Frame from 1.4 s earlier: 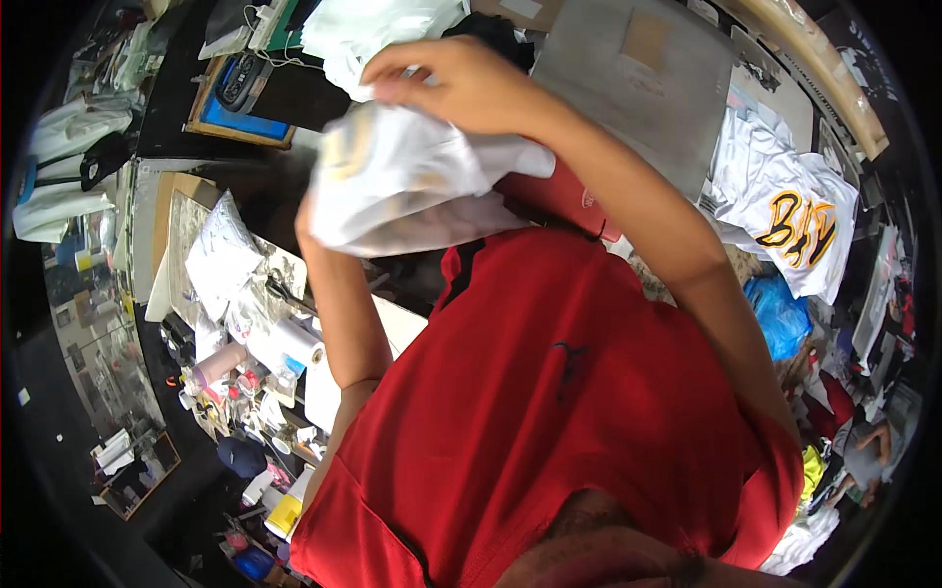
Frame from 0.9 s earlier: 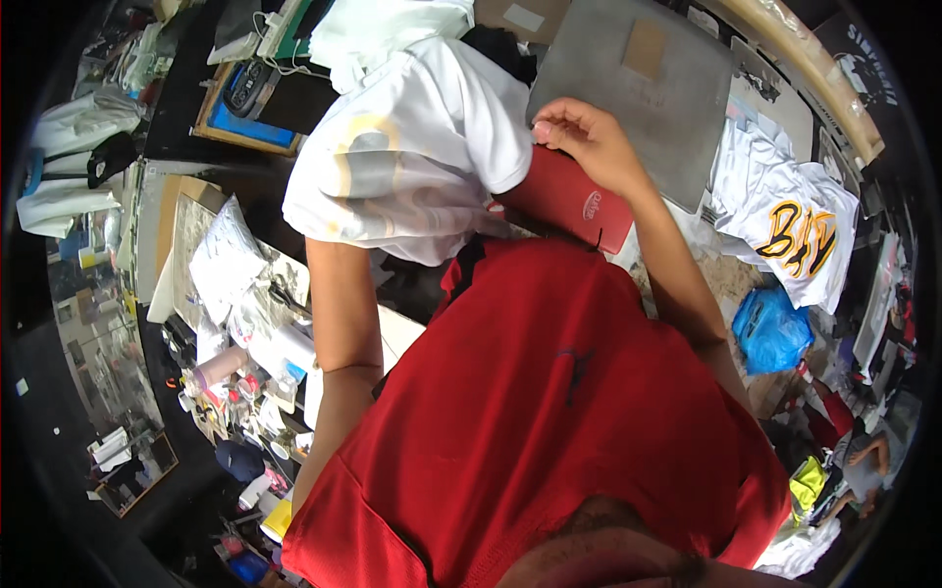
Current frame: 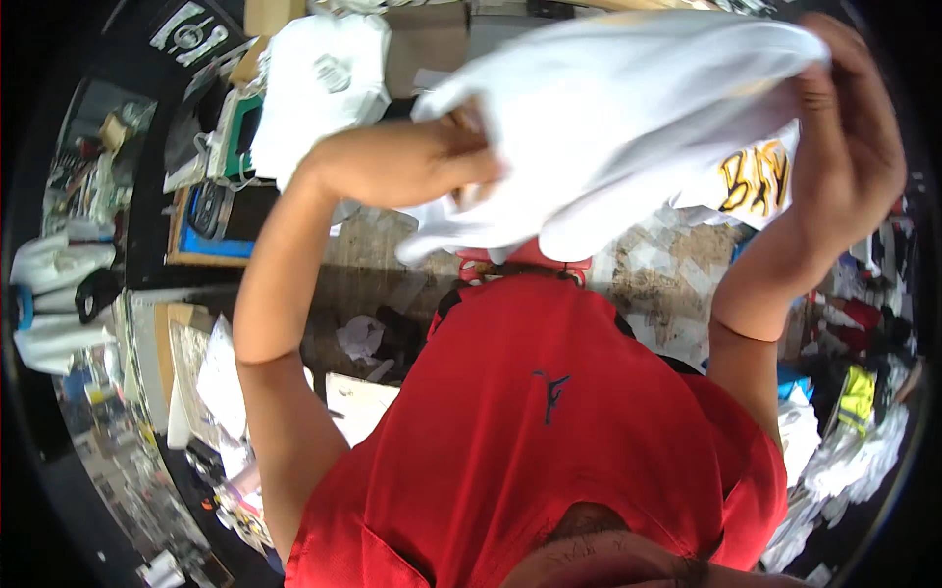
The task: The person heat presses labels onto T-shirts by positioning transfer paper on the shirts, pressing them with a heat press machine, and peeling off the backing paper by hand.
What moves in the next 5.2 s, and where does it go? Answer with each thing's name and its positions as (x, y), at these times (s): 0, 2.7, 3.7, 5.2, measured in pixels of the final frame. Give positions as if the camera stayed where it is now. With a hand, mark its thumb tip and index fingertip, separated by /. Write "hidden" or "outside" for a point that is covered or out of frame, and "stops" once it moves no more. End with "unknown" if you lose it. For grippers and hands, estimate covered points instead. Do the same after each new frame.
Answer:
white T-shirt with black and orange lettering: (618, 125) (580, 109) (602, 178) (537, 164)
left hand: (467, 189)/(462, 178) (203, 84)/(194, 98) (196, 203)/(210, 203) (399, 101)/(395, 104)
right hand: (800, 55)/(802, 25) (840, 146)/(841, 142) (851, 215)/(852, 205) (647, 111)/(655, 114)

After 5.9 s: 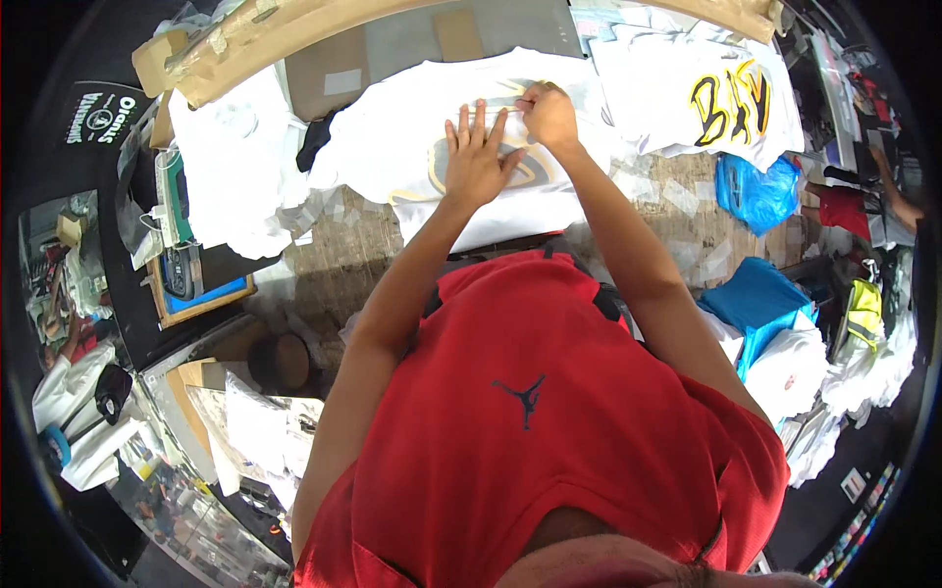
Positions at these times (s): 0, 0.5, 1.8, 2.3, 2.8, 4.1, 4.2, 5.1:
left hand: (525, 150)/(506, 106) (490, 132)/(477, 110) (494, 127)/(476, 89) (358, 108)/(358, 99) (343, 95)/(337, 97) (454, 50)/(449, 42) (454, 49)/(448, 41) (429, 68)/(417, 39)
right hand: (522, 98)/(527, 93) (616, 79)/(610, 83) (570, 5)/outside (616, 67)/(603, 64) (596, 42)/(602, 51) (502, 54)/(506, 34) (503, 55)/(507, 35) (497, 64)/(495, 38)

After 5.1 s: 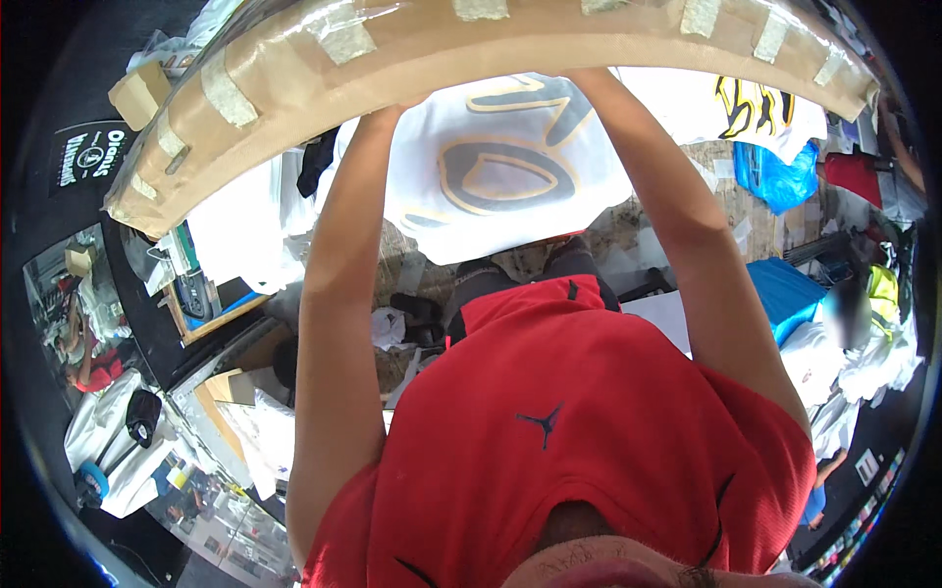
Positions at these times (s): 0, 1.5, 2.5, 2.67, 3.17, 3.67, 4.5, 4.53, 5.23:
left hand: (441, 69)/(426, 37) (472, 66)/(470, 42) (471, 62)/(461, 48) (470, 60)/(459, 45) (458, 51)/(443, 46) (493, 92)/(476, 62) (477, 68)/(473, 51) (475, 66)/(472, 48) (469, 79)/(463, 63)
right hand: (517, 63)/(513, 34) (529, 59)/(516, 31) (519, 59)/(517, 39) (517, 54)/(517, 37) (517, 38)/(516, 30) (516, 84)/(519, 66) (522, 50)/(509, 38) (524, 48)/(512, 38) (517, 38)/(513, 34)

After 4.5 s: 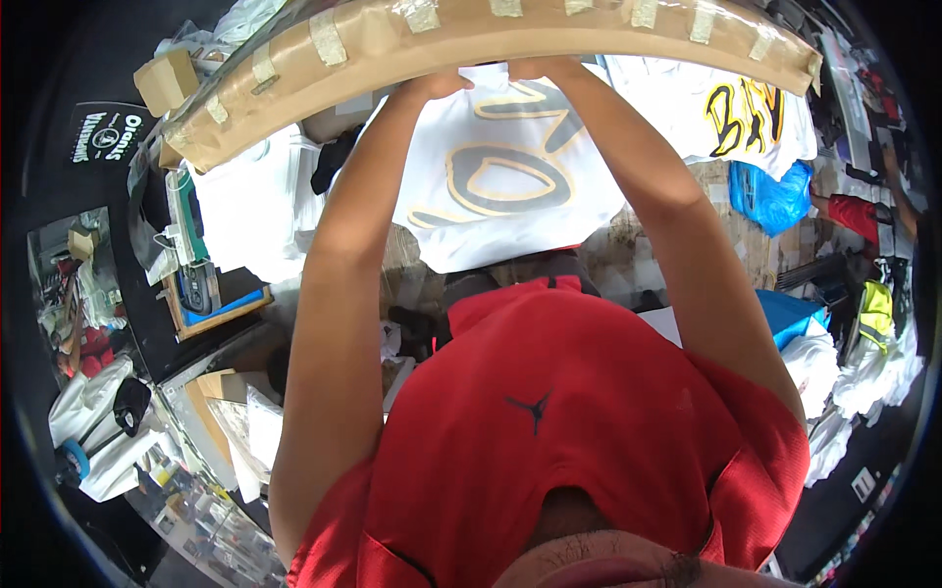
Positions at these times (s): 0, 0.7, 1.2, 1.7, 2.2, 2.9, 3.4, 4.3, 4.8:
left hand: (472, 81)/(469, 65) (467, 92)/(461, 77) (470, 103)/(467, 82) (495, 109)/(467, 74) (484, 106)/(434, 69) unknown
right hand: (517, 63)/(507, 54) (512, 54)/(508, 51) (510, 78)/(510, 70) (498, 108)/(505, 72) (499, 103)/(529, 56) (505, 94)/(519, 56) (494, 104)/(511, 63) (516, 109)/(511, 64) (484, 98)/(501, 60)

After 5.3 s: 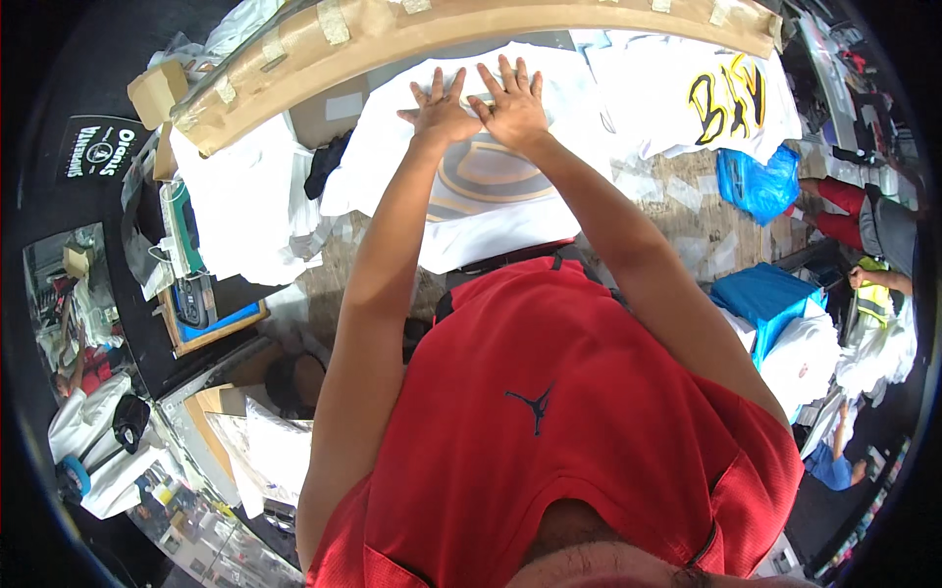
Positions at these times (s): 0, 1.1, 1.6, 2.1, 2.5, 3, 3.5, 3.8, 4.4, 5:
red heat press lid with taped edges: (464, 21) (464, 21) (438, 73) (404, 159) (424, 95) (437, 97) stops
left hand: (474, 111)/(460, 66) (459, 114)/(453, 68) (487, 130)/(472, 98) (342, 207)/(344, 201) (251, 186)/(253, 184) (235, 153)/(228, 146) (232, 145)/(217, 145) (225, 143)/(217, 145) (209, 145)/(204, 147) (208, 147)/(212, 140)

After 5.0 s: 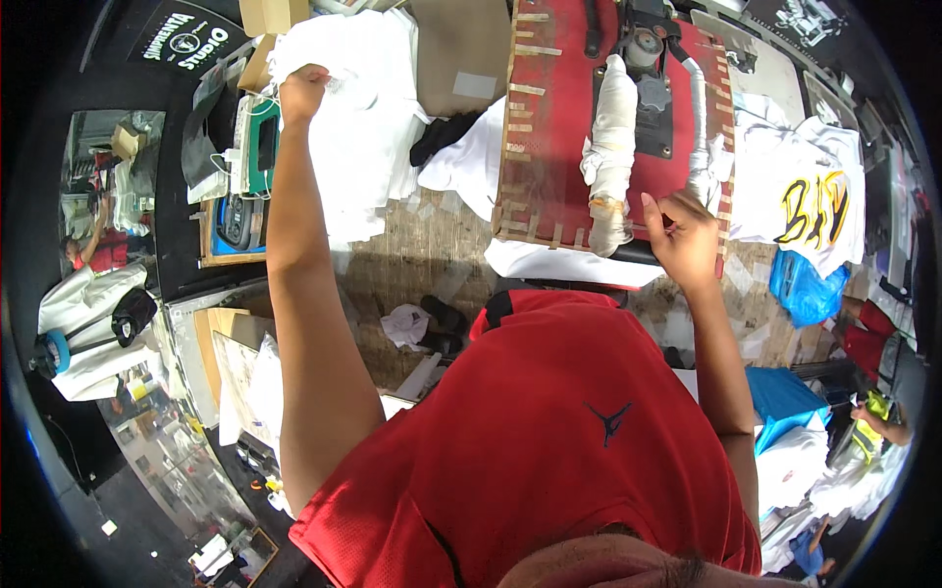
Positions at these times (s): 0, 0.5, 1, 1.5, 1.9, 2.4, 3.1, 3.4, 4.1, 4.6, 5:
red heat press lid with taped edges: (618, 132) (619, 132) (612, 133) (612, 136) (620, 137) (708, 208) (749, 237) stops
small translucent transfer label: (337, 76) (340, 87) (340, 91) (339, 85) (333, 57) (667, 161) (698, 364) (713, 343) (690, 307) (710, 297) (705, 297)
left hand: (320, 73)/(326, 68) (319, 92)/(324, 84) (330, 93)/(319, 89) (328, 87)/(320, 91) (320, 54)/(317, 48) (658, 137)/(670, 104) (705, 345)/(720, 332) (716, 330)/(724, 318) (679, 287)/(681, 283) (695, 295)/(695, 289) (695, 285)/(695, 279)
right hand: (648, 195)/(666, 219) (649, 196)/(666, 217) (648, 195)/(667, 216) (649, 194)/(665, 215) (650, 194)/(662, 213) (655, 204)/(660, 200) (723, 369)/(717, 339) (724, 354)/(720, 346) (714, 314)/(709, 308) (726, 305)/(721, 301) (723, 302)/(722, 294)

